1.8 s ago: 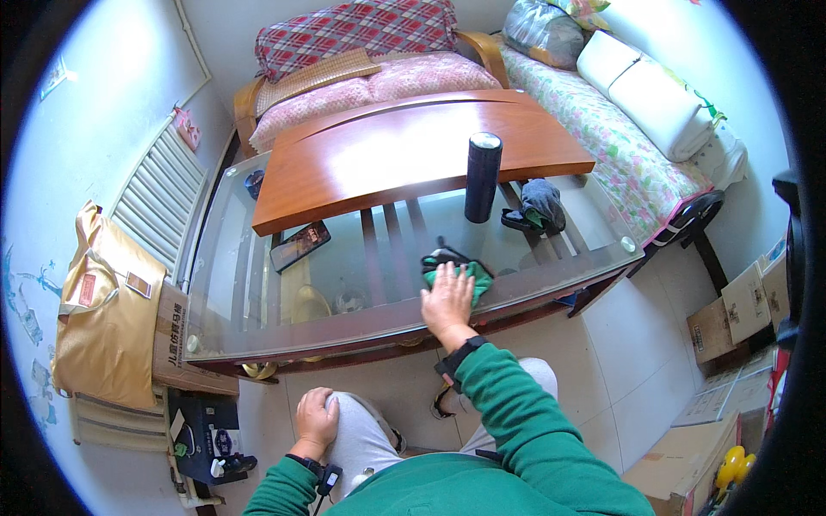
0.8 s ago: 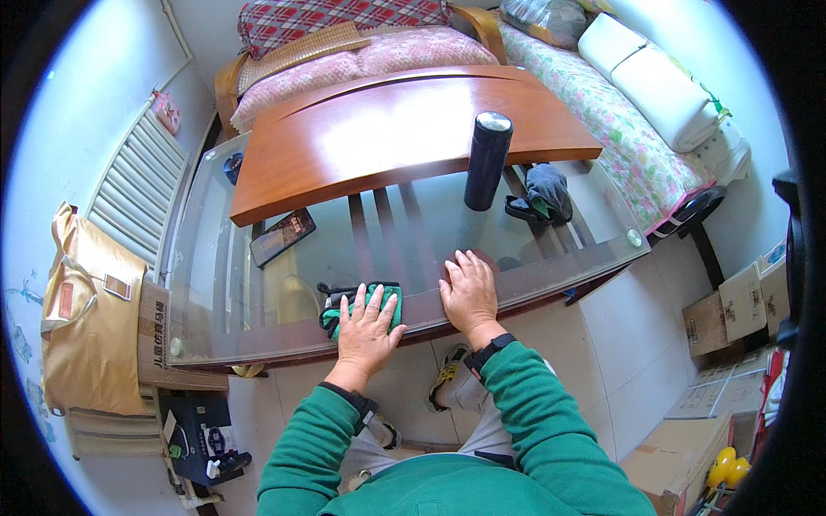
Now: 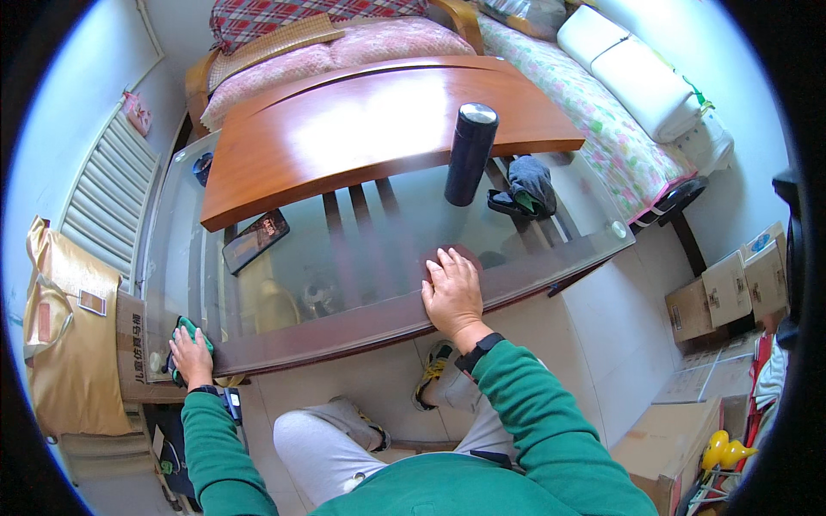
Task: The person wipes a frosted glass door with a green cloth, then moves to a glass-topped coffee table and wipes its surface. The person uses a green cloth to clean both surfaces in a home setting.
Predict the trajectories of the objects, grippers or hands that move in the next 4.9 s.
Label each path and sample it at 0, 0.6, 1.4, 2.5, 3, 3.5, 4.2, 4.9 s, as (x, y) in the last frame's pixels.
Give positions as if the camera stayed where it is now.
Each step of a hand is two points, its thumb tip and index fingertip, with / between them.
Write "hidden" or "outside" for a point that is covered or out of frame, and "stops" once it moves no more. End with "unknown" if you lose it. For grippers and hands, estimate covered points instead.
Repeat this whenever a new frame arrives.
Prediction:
green cloth with black trim: (188, 348) (375, 280) (176, 348) (164, 319) (158, 355) (196, 341) (342, 222) (259, 255)
black smartphone: (256, 240) (256, 240) (256, 240) (256, 240) (256, 240) (256, 240) (256, 240) (223, 254)
left hand: (198, 331)/(181, 327) (411, 304)/(399, 270) (194, 335)/(177, 325) (184, 317)/(173, 302) (173, 349)/(161, 338) (222, 326)/(201, 322) (371, 239)/(361, 213) (288, 259)/(267, 242)
right hand: (426, 283)/(432, 263) (427, 283)/(430, 265) (433, 282)/(434, 265) (447, 282)/(444, 264) (440, 281)/(439, 264) (424, 283)/(427, 264) stops

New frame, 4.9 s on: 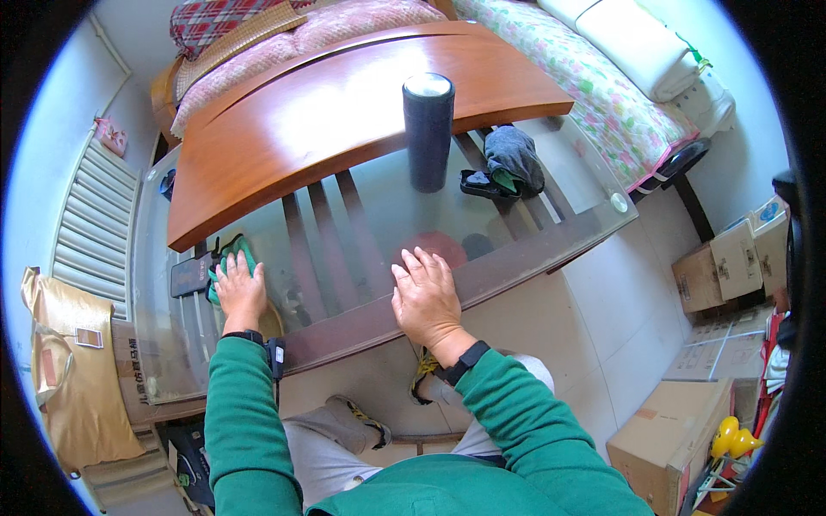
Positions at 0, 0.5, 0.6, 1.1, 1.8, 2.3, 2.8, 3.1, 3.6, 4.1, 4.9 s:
green cloth with black trim: (231, 267) (190, 328) (185, 338) (222, 260) (176, 305) (315, 213) (200, 271) (199, 272) (367, 214) (209, 270) (198, 340)
black smartphone: (192, 275) (174, 282) (175, 283) (175, 283) (161, 298) stops
left hand: (259, 268)/(237, 253) (210, 322)/(191, 313) (204, 326)/(186, 321) (246, 261)/(231, 244) (195, 290)/(181, 286) (343, 225)/(326, 201) (218, 268)/(206, 255) (219, 258)/(204, 252) (397, 238)/(389, 206) (231, 272)/(218, 255) (223, 335)/(202, 321)

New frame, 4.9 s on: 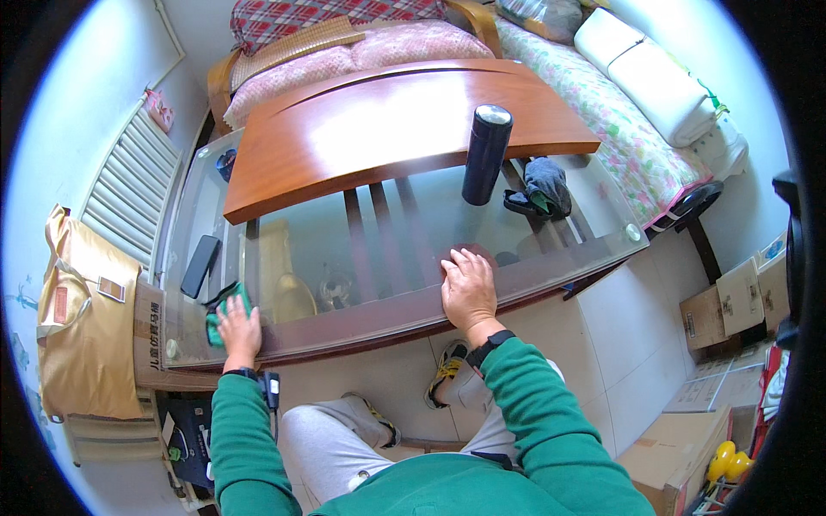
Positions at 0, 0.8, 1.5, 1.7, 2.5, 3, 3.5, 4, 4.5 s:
green cloth with black trim: (228, 313) (335, 259) (228, 320) (276, 298) (359, 302) (231, 315) (379, 272) (390, 273) (385, 264)
left hand: (258, 311)/(238, 295) (361, 281)/(354, 255) (254, 320)/(235, 305) (310, 308)/(290, 285) (390, 333)/(381, 301) (259, 313)/(241, 300) (421, 283)/(399, 257) (241, 310)/(223, 302) (248, 311)/(227, 304)
right hand: (447, 278)/(446, 261) (448, 280)/(447, 263) (446, 278)/(445, 262) (446, 278)/(446, 262) (446, 278)/(445, 262) (446, 279)/(445, 263) (449, 279)/(447, 264) (456, 275)/(454, 263) (360, 293)/(373, 256)

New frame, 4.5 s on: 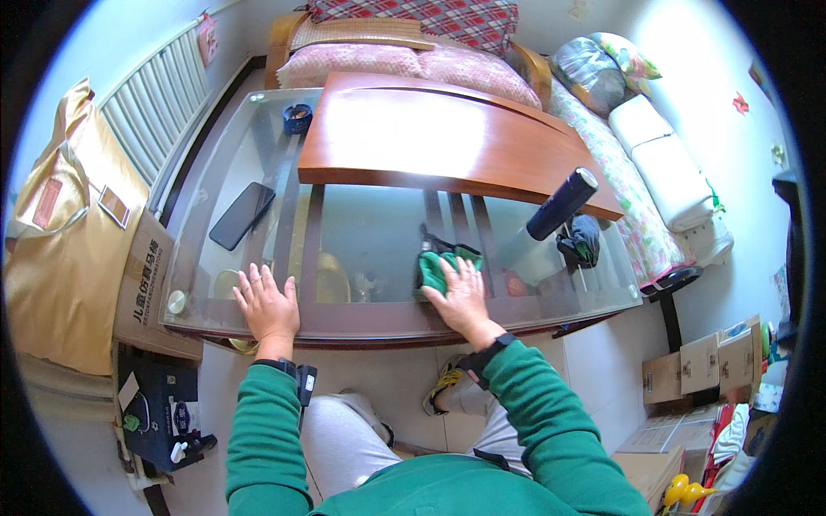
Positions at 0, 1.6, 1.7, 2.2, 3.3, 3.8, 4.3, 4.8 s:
green cloth with black trim: (448, 268) (428, 270) (356, 285) (492, 286) (398, 275) (517, 244) (304, 247) (503, 221)
right hand: (424, 290)/(441, 259) (413, 295)/(419, 267) (352, 317)/(351, 286) (483, 311)/(490, 284) (397, 303)/(394, 274) (499, 258)/(514, 241) (310, 273)/(303, 246) (487, 233)/(495, 214)

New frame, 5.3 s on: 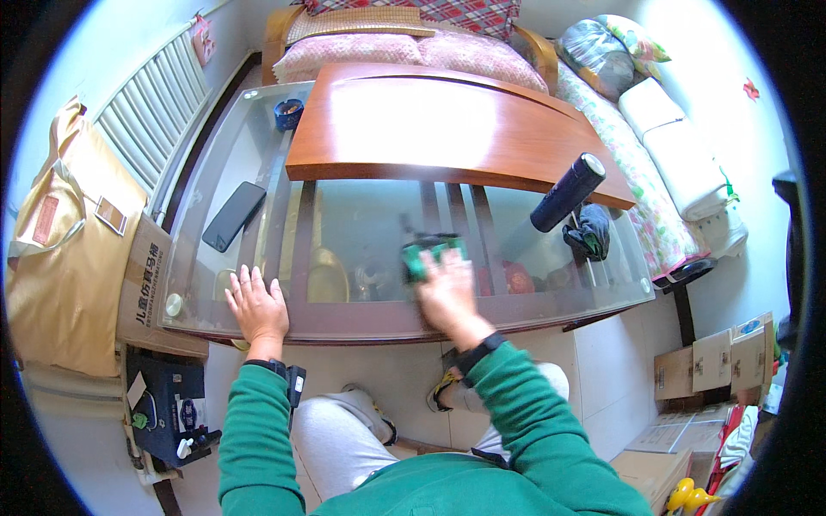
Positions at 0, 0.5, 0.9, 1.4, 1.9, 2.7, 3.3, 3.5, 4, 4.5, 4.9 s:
green cloth with black trim: (434, 257) (429, 291) (560, 281) (341, 306) (502, 286) (377, 287) (491, 267) (514, 265) (378, 296) (378, 296) (380, 283)
right hand: (422, 286)/(427, 257) (433, 323)/(427, 296) (542, 296)/(555, 278) (349, 339)/(338, 311) (499, 313)/(503, 286) (374, 322)/(372, 288) (482, 292)/(490, 266) (493, 284)/(508, 261) (394, 305)/(406, 266) (452, 287)/(463, 266) (452, 287)/(462, 266)

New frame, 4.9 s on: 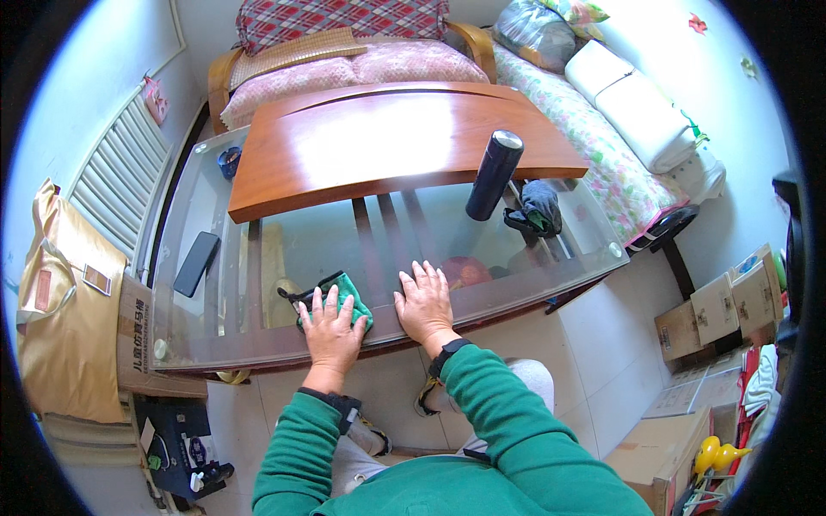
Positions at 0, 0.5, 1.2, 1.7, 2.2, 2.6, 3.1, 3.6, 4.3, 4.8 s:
green cloth with black trim: (333, 302) (199, 325) (342, 307) (200, 323) (190, 340) (282, 320) (254, 310) (175, 336) (276, 311) (336, 302)
left hand: (361, 318)/(348, 298) (213, 327)/(200, 318) (378, 335)/(363, 307) (218, 331)/(201, 317) (207, 339)/(190, 332) (311, 332)/(291, 313) (274, 330)/(260, 309) (189, 339)/(175, 331) (301, 328)/(284, 308) (367, 321)/(350, 298)

